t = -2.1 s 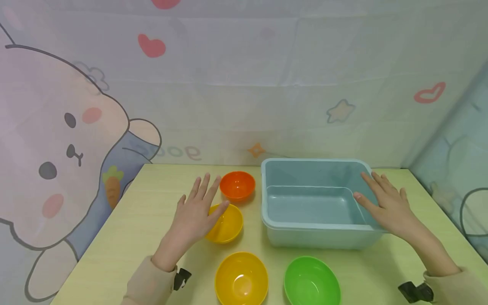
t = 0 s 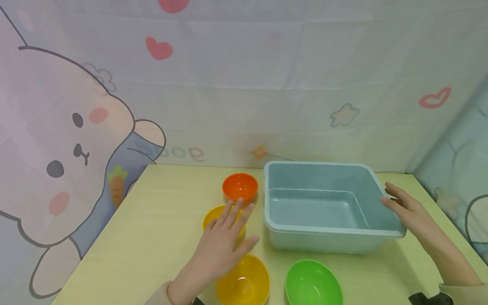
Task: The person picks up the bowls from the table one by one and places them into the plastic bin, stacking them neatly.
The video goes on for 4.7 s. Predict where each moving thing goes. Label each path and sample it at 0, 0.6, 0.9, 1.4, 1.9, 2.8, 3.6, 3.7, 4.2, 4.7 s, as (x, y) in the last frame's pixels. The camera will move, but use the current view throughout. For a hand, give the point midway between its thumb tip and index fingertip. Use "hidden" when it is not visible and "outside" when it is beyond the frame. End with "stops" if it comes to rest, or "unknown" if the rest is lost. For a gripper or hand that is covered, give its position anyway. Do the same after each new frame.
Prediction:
left hand: (253, 214) (262, 219) unknown
right hand: (374, 188) (376, 192) (378, 194) (378, 197) (379, 198) (380, 200) (383, 204) stops

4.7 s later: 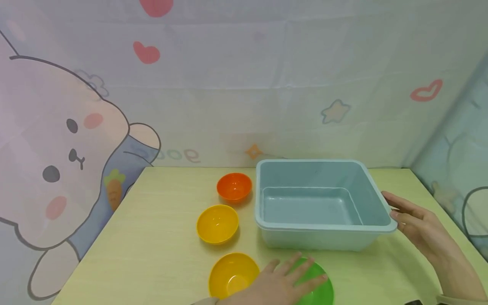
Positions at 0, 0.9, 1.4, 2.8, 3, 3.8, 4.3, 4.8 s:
green bowl: (307, 285) (307, 285) (307, 285) (307, 284) (308, 284) (314, 290) (319, 290) (327, 284)
left hand: (316, 286) (317, 286) (320, 289) (320, 289) (321, 290) (329, 296) (335, 298) (343, 292)

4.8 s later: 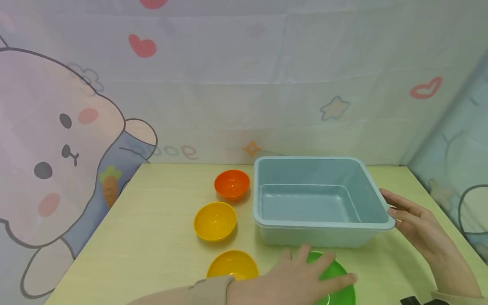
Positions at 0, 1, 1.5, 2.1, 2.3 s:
green bowl: (326, 282) (340, 269) (346, 260) (351, 235) (350, 224)
left hand: (341, 291) (353, 281) (358, 271) (363, 242) (362, 230)

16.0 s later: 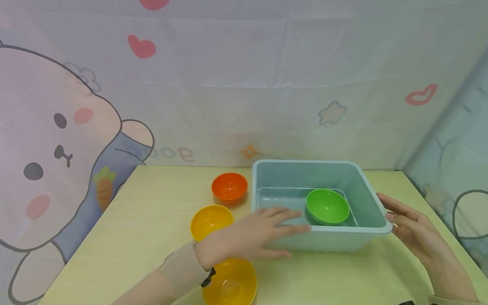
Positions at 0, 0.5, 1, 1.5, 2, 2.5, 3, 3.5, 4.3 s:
left hand: (295, 236) (291, 245) (287, 253) (279, 260) (271, 268) (265, 279) (262, 278) (259, 281) (255, 285)

